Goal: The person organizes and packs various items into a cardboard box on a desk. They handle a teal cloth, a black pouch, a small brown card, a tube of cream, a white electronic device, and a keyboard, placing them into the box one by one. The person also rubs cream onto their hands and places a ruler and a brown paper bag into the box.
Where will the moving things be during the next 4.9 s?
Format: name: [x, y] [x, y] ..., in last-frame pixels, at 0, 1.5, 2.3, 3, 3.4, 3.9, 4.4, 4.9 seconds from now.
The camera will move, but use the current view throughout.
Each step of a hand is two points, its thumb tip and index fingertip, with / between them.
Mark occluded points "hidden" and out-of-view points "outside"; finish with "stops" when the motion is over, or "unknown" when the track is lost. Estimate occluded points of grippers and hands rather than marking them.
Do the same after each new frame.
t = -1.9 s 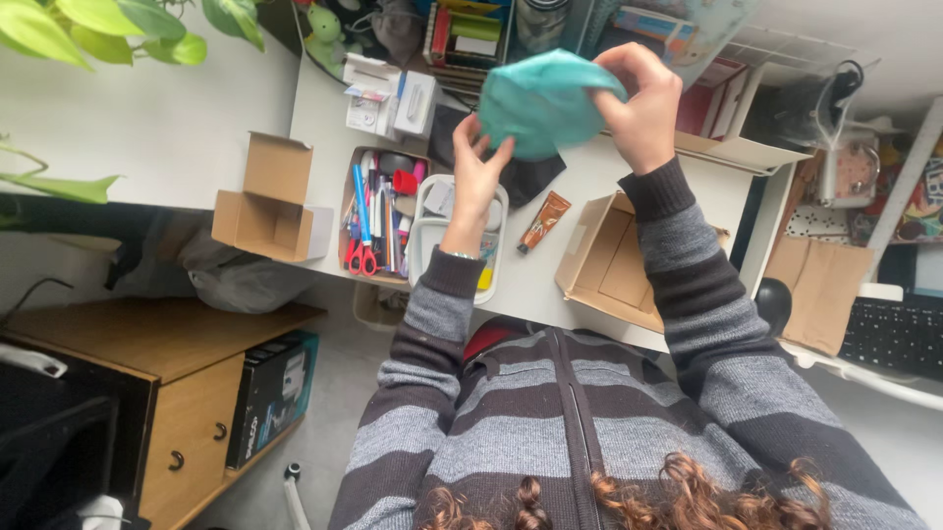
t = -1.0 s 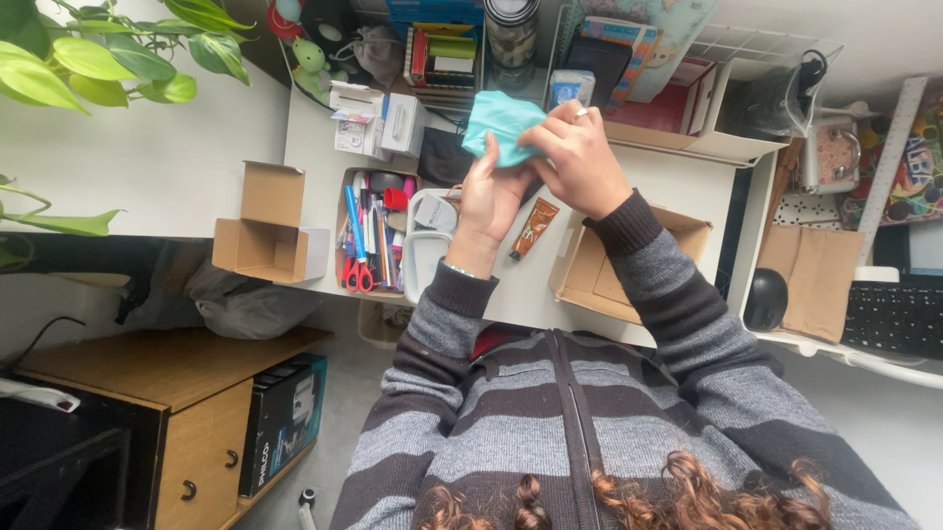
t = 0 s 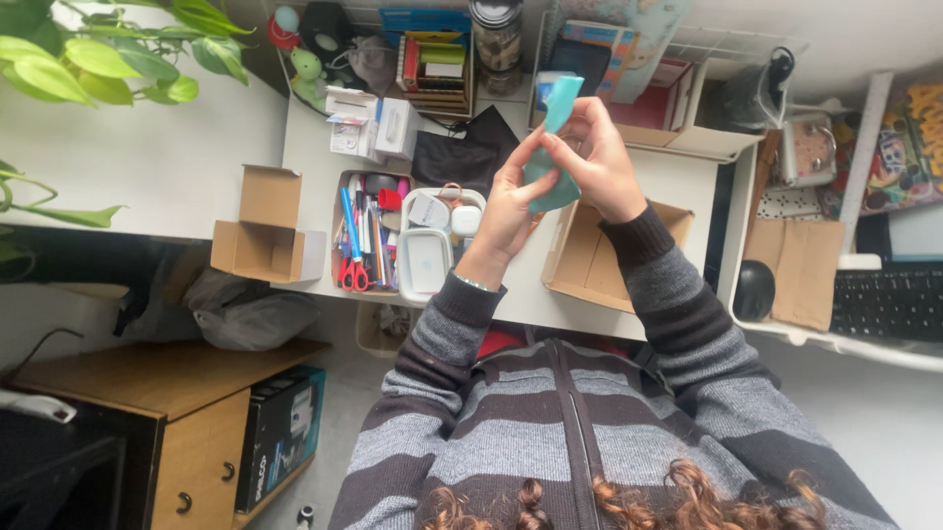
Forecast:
teal cloth: [557, 144] outside outside outside outside hidden hidden hidden
left hand: [558, 168]/[550, 120] outside outside outside outside outside outside [376, 415]/[389, 373]
right hand: [548, 140]/[556, 113] outside outside outside outside outside outside [475, 455]/[506, 421]

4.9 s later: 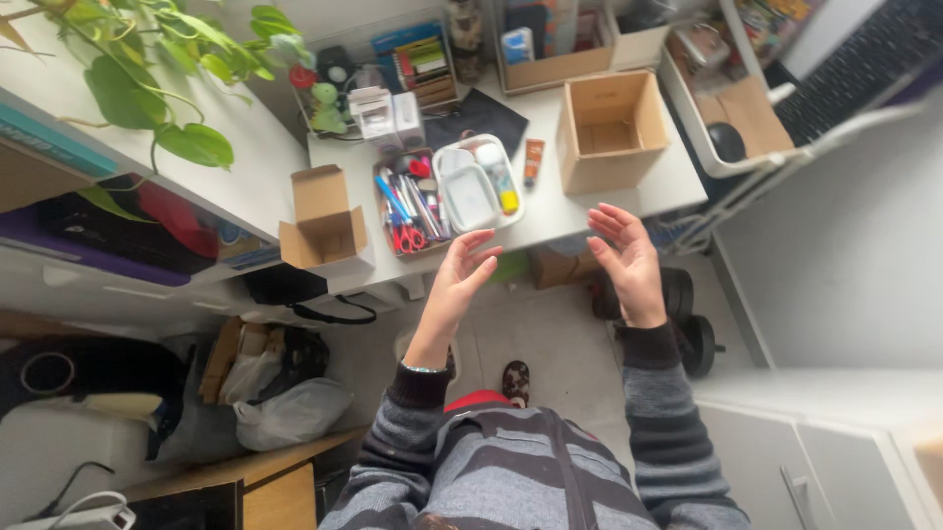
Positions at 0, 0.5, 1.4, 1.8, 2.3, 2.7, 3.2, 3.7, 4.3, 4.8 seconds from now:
black fabric pouch: [479, 122] [479, 122] [494, 133] [491, 143] [445, 42] [446, 36] [448, 17] [450, 24] [455, 41] [465, 43]
left hand: [492, 261]/[488, 233] [426, 191]/[416, 173] [447, 132]/[442, 126] [454, 123]/[449, 118] [438, 57]/[450, 58] [427, 42]/[437, 48] [431, 37]/[421, 25] [445, 47]/[433, 32] [456, 60]/[414, 19] [420, 52]/[417, 42]
right hand: [591, 242]/[601, 207] [493, 136]/[491, 120] [517, 128]/[526, 123] [517, 146]/[539, 130] [478, 68]/[458, 52] [471, 29]/outside [484, 8]/[476, 10] [486, 16]/outside [459, 35]/[466, 7] [498, 28]/[496, 6]

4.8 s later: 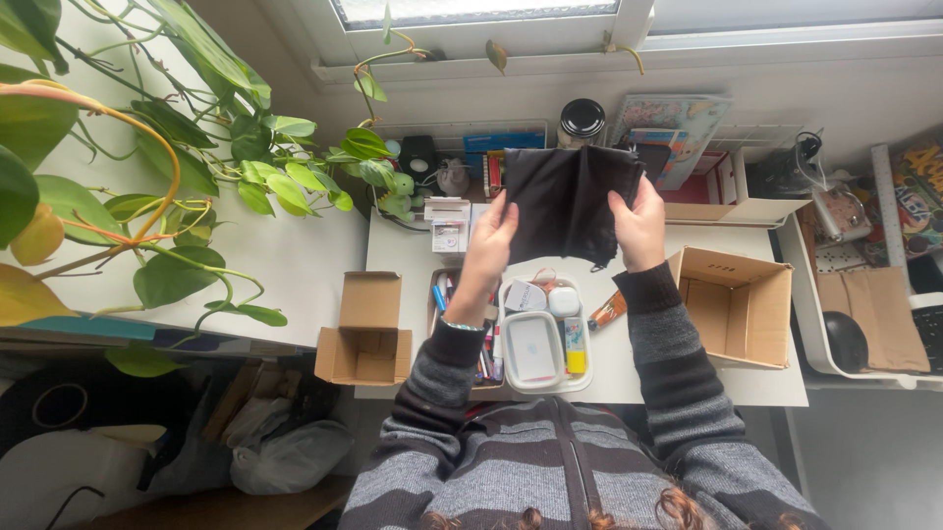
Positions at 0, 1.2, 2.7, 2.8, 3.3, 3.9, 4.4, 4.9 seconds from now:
black fabric pouch: [569, 203] [615, 240] [801, 145] [789, 149] [754, 169] [770, 164] stops
large open cardboard box: [731, 306] [731, 306] [731, 306] [731, 306] [731, 306] [731, 306] [728, 304] [770, 251]
left hand: [515, 204]/[513, 183] [596, 241]/[600, 207] [740, 177]/[758, 173] [735, 177]/[751, 170] [737, 199]/[746, 174] [749, 198]/[748, 177] [679, 294]/[662, 263] [725, 247]/[707, 218]
right hand: [610, 193]/[613, 168] [628, 229]/[651, 200] [834, 127]/[840, 103] [822, 130]/[821, 113] [779, 149]/[757, 141] [815, 138]/[813, 117] [768, 280]/[768, 268] [814, 245]/[819, 224]

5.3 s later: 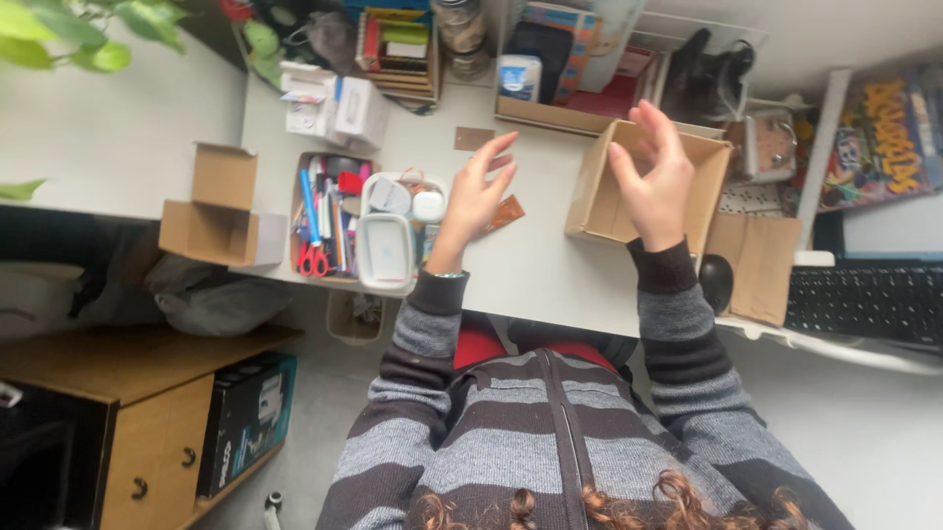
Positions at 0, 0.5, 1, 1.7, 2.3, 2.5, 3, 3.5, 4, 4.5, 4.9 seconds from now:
small brown card: [473, 138] [473, 138] [480, 148] [393, 99] [385, 42] [386, 28] [392, 26] [381, 20] [387, 36] stops
left hand: [512, 170]/[511, 136] [381, 208]/[374, 178] [360, 200]/[357, 173] [392, 124]/[391, 95] [363, 101]/[359, 66] [351, 103]/[349, 73] [345, 97]/[346, 71] [347, 99]/[348, 74] [351, 101]/[351, 76] stops
right hand: [615, 149]/[645, 103] [482, 153]/[487, 125] [492, 168]/[500, 146] [408, 99]/[412, 88] [407, 41]/[403, 32] [405, 29]/[402, 22] [407, 25]/[407, 19] [396, 16]/[395, 14] [402, 32]/[402, 28] [404, 39]/[403, 38] [403, 38]/[403, 36]

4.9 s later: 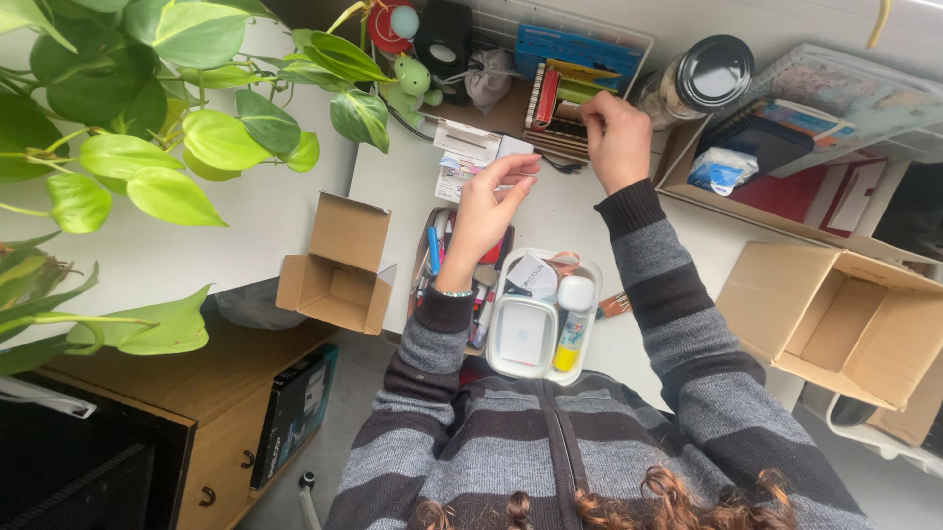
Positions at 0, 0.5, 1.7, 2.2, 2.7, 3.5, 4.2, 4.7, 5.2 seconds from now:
small brown card: [570, 110] [690, 133] hidden hidden hidden hidden hidden hidden hidden
orange cream tube: [613, 306] [613, 306] [613, 306] [617, 299] [653, 294] [690, 263] [733, 280] [697, 269] [705, 291]
small black tube cap: [599, 315] [599, 315] [599, 315] [598, 313] [621, 306] [612, 268] [635, 310] [610, 279] [575, 265]
left hand: [528, 182]/[535, 155] [632, 174]/[649, 136] [713, 201]/[739, 143] [640, 262]/[656, 235] [632, 305]/[648, 277] [602, 220]/[624, 270] [630, 314]/[632, 276] [597, 255]/[606, 273] [570, 224]/[588, 260]
right hand: [588, 110]/[589, 109] [728, 137]/[734, 125] [835, 138]/[840, 128] [642, 291]/[631, 269] [662, 308]/[669, 298] [710, 333]/[718, 303] [769, 320]/[755, 290] [716, 323]/[705, 291] [715, 319]/[681, 277]

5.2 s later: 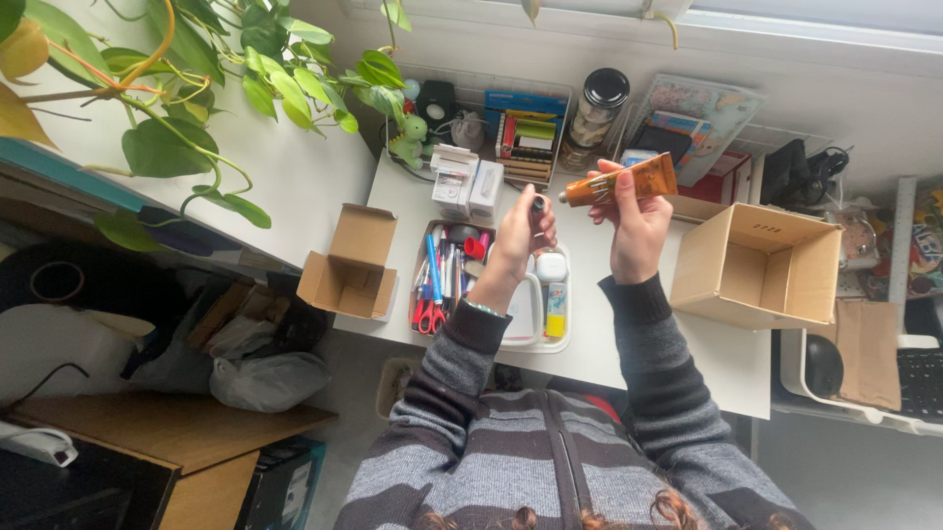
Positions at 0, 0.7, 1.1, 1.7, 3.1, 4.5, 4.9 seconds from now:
orange cream tube: [622, 181] [563, 194] [566, 199] [586, 162] [569, 187] [622, 182] [626, 168]
small black tube cap: [538, 203] [511, 177] [498, 166] [510, 162] [505, 163] [553, 187] [556, 176]
left hand: [531, 181]/[548, 208] [493, 175]/[534, 172] [480, 161]/[518, 162] [496, 161]/[525, 160] [491, 163]/[516, 154] [550, 190]/[566, 181] [563, 194]/[561, 165]
right hand: [624, 175]/[602, 167] [557, 195]/[547, 190] [563, 198]/[551, 194] [591, 159]/[573, 154] [578, 182]/[556, 182] [623, 186]/[618, 167] [652, 168]/[646, 152]

